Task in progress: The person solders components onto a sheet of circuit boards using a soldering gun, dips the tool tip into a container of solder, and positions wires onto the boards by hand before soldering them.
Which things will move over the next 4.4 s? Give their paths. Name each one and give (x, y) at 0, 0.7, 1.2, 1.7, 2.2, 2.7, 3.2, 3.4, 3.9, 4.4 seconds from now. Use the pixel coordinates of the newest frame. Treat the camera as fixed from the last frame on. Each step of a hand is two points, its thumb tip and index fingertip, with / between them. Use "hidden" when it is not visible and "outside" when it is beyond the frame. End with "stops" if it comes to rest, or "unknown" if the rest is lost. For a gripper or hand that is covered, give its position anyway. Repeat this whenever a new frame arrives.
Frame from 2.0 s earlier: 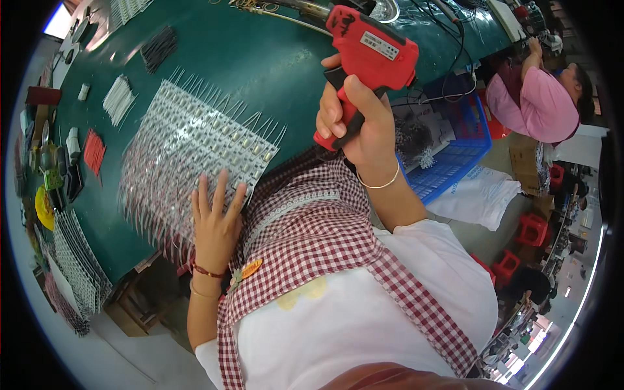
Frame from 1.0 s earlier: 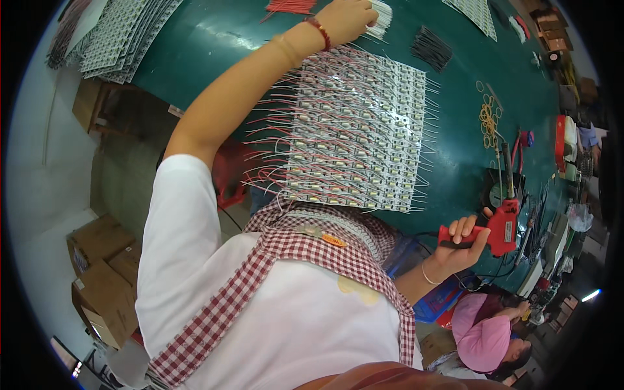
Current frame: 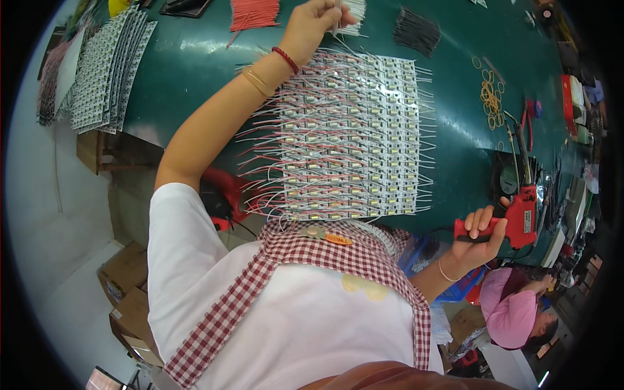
red soldering gun: (522, 217) (529, 191) (528, 186) (524, 163) (473, 134) (448, 129) (447, 131) (443, 129) (444, 128) (455, 129)
small bunch of white wires: (339, 29) (343, 33) (343, 31) (359, 28) (379, 60) stops
left hand: (337, 11)/(343, 11) (345, 18)/(351, 21) (342, 21)/(348, 19) (359, 24)/(362, 22) (365, 56)/(378, 54) (360, 65)/(373, 64) stops
right hand: (506, 221)/(505, 196) (513, 196)/(508, 170) (512, 193)/(508, 167) (506, 173)/(498, 142) (450, 143)/(448, 129) (424, 141)/(424, 132) (417, 144)/(422, 142) (417, 142)/(423, 142) (419, 142)/(423, 140) (428, 142)/(425, 141)

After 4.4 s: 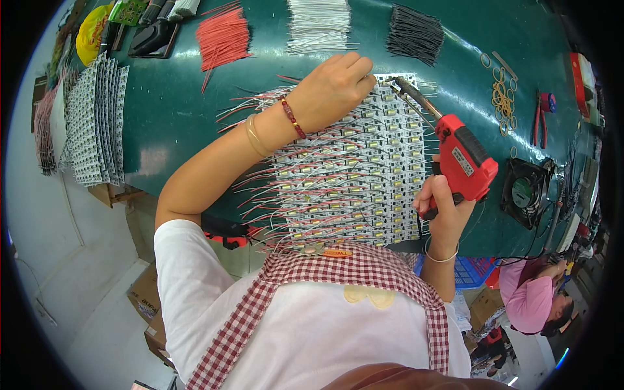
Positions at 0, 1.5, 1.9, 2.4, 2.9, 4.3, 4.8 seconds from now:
red soldering gun: (463, 158) (457, 172) (454, 171) (467, 175) (459, 187) (457, 190) (451, 190)
left hand: (359, 89)/(369, 82) (360, 106)/(371, 98) (357, 106)/(371, 97) (357, 105)/(370, 98) (361, 121)/(373, 113) stops
right hand: (434, 175)/(430, 171) (432, 189)/(433, 176) (429, 188)/(430, 181) (437, 191)/(437, 193) (432, 204)/(435, 187) (430, 207)/(433, 190) (424, 207)/(429, 193)

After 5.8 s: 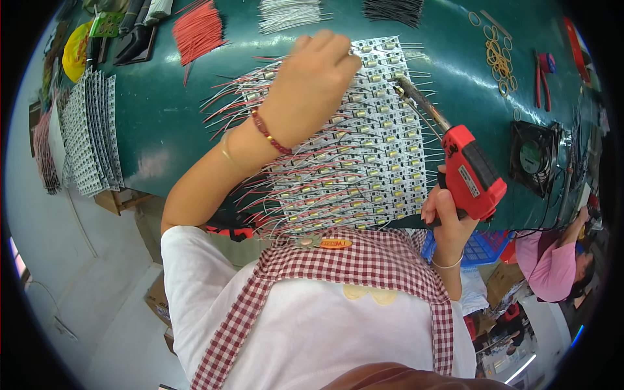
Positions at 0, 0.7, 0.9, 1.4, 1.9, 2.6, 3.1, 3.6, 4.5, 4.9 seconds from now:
red soldering gun: (471, 173) (454, 176) (455, 176) (460, 175) (455, 175) (454, 178) stops
left hand: (341, 78)/(352, 72) (349, 102)/(364, 97) (351, 103)/(365, 98) (348, 105)/(361, 99) (351, 103)/(363, 93) (351, 107)/(364, 98) (347, 106)/(360, 98) (349, 106)/(364, 98) (305, 91)/(318, 85) (342, 115)/(347, 113)
right hand: (439, 186)/(443, 163) (427, 193)/(429, 177) (427, 192)/(428, 179) (430, 192)/(433, 171) (426, 193)/(425, 195) (423, 194)/(424, 178) (424, 196)/(423, 197) (421, 195)/(423, 193) (430, 193)/(425, 190) (429, 198)/(425, 194)

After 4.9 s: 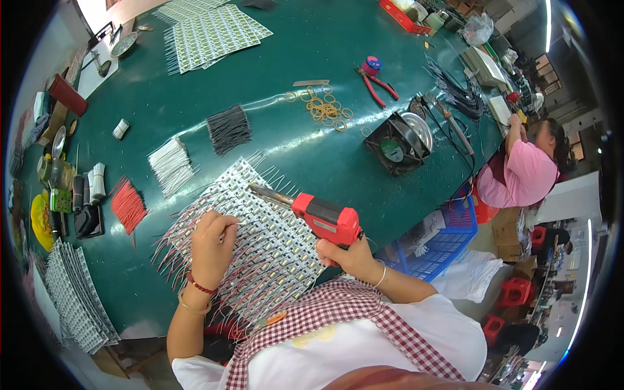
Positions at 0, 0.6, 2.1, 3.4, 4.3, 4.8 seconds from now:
red soldering gun: (328, 219) (357, 218) (346, 228) (348, 227) (356, 239) (355, 239)
left hand: (232, 227)/(233, 224) (233, 213)/(233, 210) (247, 227)/(250, 215) (247, 227)/(250, 217) (254, 233)/(258, 222) (255, 233)/(258, 222)
right hand: (315, 244)/(316, 243) (341, 242)/(336, 224) (331, 252)/(329, 242) (332, 251)/(328, 233) (339, 266)/(338, 263) (340, 260)/(337, 256)

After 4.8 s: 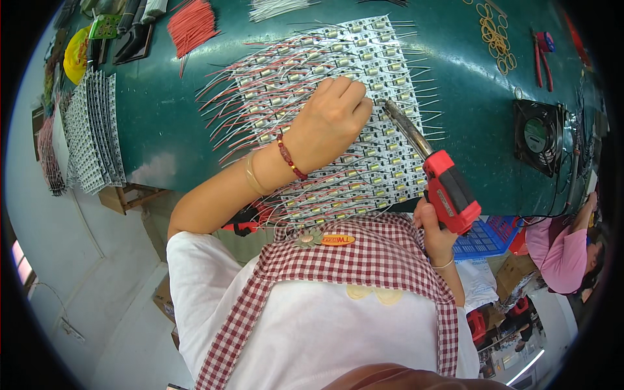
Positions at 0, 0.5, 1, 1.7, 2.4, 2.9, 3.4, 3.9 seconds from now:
red soldering gun: (450, 192) (455, 194) (459, 202) (446, 206) (457, 217) (447, 217) (445, 218) (449, 223)
left hand: (356, 115)/(368, 105) (356, 116)/(367, 106) (354, 116)/(369, 107) (358, 125)/(370, 119) (330, 117)/(340, 109) (362, 146)/(366, 139) (361, 140)/(371, 134) (359, 142)/(371, 134)
right hand: (422, 203)/(421, 195) (425, 206)/(431, 179) (425, 212)/(425, 214) (414, 217)/(413, 211) (424, 224)/(432, 199) (416, 227)/(418, 214) (412, 226)/(414, 219) (413, 230)/(414, 224)

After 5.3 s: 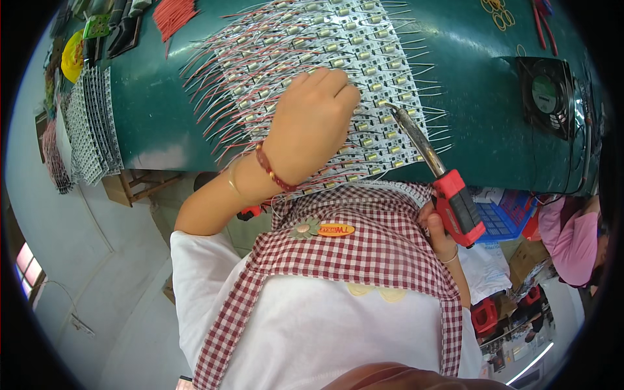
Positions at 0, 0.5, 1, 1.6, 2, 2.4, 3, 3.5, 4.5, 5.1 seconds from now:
red soldering gun: (457, 209) (451, 213) (448, 213) (447, 212) (455, 215) (457, 219) (447, 214) (451, 216) (453, 220) (454, 227)
left hand: (346, 111)/(353, 103) (353, 128)/(367, 121) (354, 132)/(370, 123) (354, 133)/(369, 124) (354, 132)/(368, 124) (351, 128)/(365, 121) (356, 135)/(369, 128) (352, 132)/(367, 125) (352, 134)/(367, 126) (355, 148)/(370, 142)
right hand: (421, 214)/(422, 208) (417, 220)/(420, 212) (414, 221)/(417, 214) (414, 220)/(417, 214) (417, 222)/(420, 216) (419, 224)/(421, 219) (411, 222)/(416, 213) (413, 222)/(417, 216) (415, 225)/(417, 221) (417, 228)/(421, 223)

